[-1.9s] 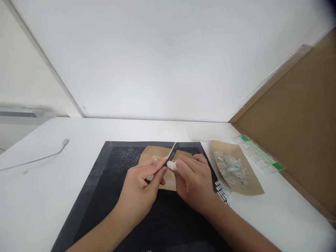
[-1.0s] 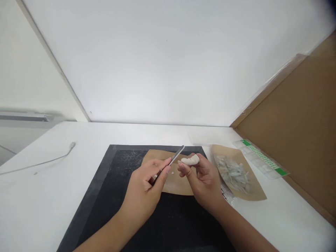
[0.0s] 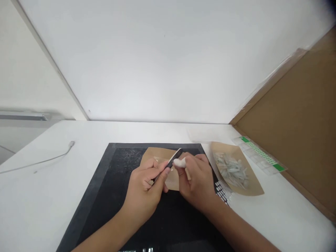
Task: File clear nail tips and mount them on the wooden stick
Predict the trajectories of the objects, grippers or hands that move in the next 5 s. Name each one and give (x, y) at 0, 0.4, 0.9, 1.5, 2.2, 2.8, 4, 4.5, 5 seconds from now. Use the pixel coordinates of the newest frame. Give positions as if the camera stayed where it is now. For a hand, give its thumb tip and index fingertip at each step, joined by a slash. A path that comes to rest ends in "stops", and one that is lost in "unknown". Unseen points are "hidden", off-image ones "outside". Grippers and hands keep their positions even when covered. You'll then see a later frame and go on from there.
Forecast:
left hand: (169, 169)/(173, 182) (168, 169)/(172, 182) (168, 168)/(173, 177) (168, 167)/(174, 159) (167, 166)/(170, 161) (171, 166)/(172, 166) (169, 167)/(169, 157) (169, 169)/(173, 160) (168, 170)/(176, 162)
right hand: (181, 161)/(184, 172) (181, 160)/(184, 170) (178, 161)/(182, 171) (176, 162)/(180, 169) (175, 164)/(179, 167) (178, 168)/(179, 173) (179, 165)/(178, 164) (178, 166)/(177, 168) (182, 164)/(181, 173)

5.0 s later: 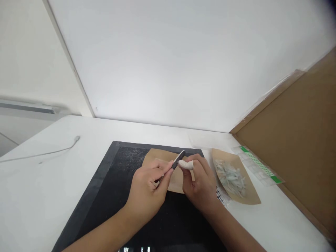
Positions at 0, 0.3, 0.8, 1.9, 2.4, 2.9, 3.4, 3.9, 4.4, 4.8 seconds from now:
clear nail tip: (178, 164) (176, 166) (185, 160) hidden hidden hidden hidden hidden hidden hidden
left hand: (171, 171)/(179, 164) (170, 171)/(178, 163) (170, 172)/(179, 162) (168, 169)/(172, 160) (168, 170)/(172, 162) stops
right hand: (184, 167)/(184, 176) (183, 166)/(184, 175) (189, 161)/(191, 169) (237, 155)/(240, 167) (229, 174)/(233, 173) (230, 173)/(235, 173) (233, 164)/(242, 174) (232, 172)/(229, 167) (231, 163)/(237, 167) (235, 158)/(234, 167)

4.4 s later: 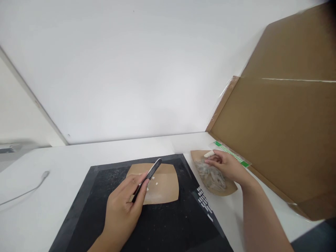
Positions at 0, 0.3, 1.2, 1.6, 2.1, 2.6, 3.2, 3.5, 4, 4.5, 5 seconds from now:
clear nail tip: hidden hidden hidden hidden hidden hidden hidden (205, 161) (189, 163) (157, 182) (158, 185)
left hand: (146, 183)/(149, 175) (146, 183)/(149, 175) (146, 183)/(150, 174) (146, 183)/(150, 174) (146, 183)/(150, 175) (146, 184)/(150, 175) (147, 185)/(151, 176) (147, 185)/(151, 176) (147, 185)/(151, 176) (147, 186)/(156, 177) (154, 188)/(157, 182)
right hand: (205, 160)/(211, 162) (207, 154)/(209, 162) (205, 162)/(209, 161) (205, 155)/(214, 166) (207, 155)/(209, 162) (206, 172)/(213, 169) (206, 164)/(212, 165) (207, 161)/(209, 159) (191, 162)/(194, 161) (160, 183)/(164, 181) (159, 186)/(164, 182)

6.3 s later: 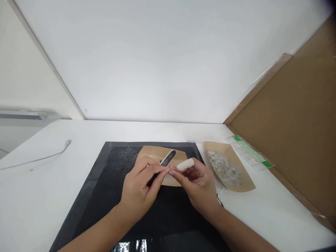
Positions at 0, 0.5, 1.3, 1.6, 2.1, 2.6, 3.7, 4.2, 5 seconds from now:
clear nail tip: (169, 170) (167, 166) (166, 167) (167, 167) (169, 169) (169, 169) (172, 172) (178, 161) (176, 165)
clear nail tip: hidden (173, 166) (168, 172) (188, 154) (223, 146) hidden hidden hidden hidden
left hand: (163, 171)/(169, 170) (161, 169)/(165, 168) (162, 169)/(165, 169) (161, 170)/(164, 170) (162, 172)/(167, 171) (163, 172)/(166, 172) (164, 175)/(172, 171) (163, 171)/(166, 158) (166, 174)/(172, 165)
right hand: (171, 173)/(178, 172) (175, 166)/(182, 164) (169, 172)/(168, 174) (192, 153)/(190, 157) (224, 145)/(231, 157) (198, 153)/(198, 152) (174, 172)/(174, 171) (179, 162)/(181, 163) (180, 165)/(185, 176)

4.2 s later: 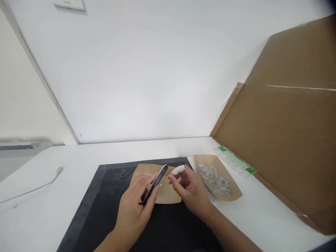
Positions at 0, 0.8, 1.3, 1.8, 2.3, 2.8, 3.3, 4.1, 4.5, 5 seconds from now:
clear nail tip: (170, 176) (167, 180) (167, 180) (165, 184) (164, 181) (162, 181) (163, 179) (164, 180) (166, 178) (164, 179)
left hand: (156, 188)/(157, 175) (158, 190)/(163, 181) (157, 190)/(164, 181) (157, 190)/(164, 183) (156, 189)/(163, 188) (155, 187)/(159, 194) (155, 187)/(162, 184) (157, 188)/(164, 178) (160, 186)/(165, 177) (158, 185)/(162, 178)
right hand: (170, 177)/(172, 178) (171, 180)/(176, 190) (171, 181)/(178, 193) (172, 182)/(174, 193) (169, 181)/(171, 191) (167, 180)/(169, 191) (167, 179)/(169, 189) (168, 179)/(171, 187) (170, 178)/(169, 183) (168, 179)/(170, 186)

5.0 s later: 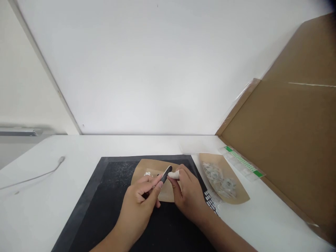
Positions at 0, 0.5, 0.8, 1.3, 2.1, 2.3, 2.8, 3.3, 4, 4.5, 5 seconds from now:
clear nail tip: (168, 177) (167, 177) (163, 184) (164, 182) (168, 176) (169, 173) (171, 171) (168, 180) (167, 181) (170, 176) (163, 182)
left hand: (163, 183)/(166, 175) (161, 183)/(167, 179) (161, 182)/(167, 184) (162, 183)/(166, 181) (161, 182)/(165, 174) (161, 182)/(165, 173) (161, 183)/(165, 174) (159, 181)/(162, 171) (163, 182)/(163, 170) (163, 183)/(167, 178) (160, 184)/(165, 187)

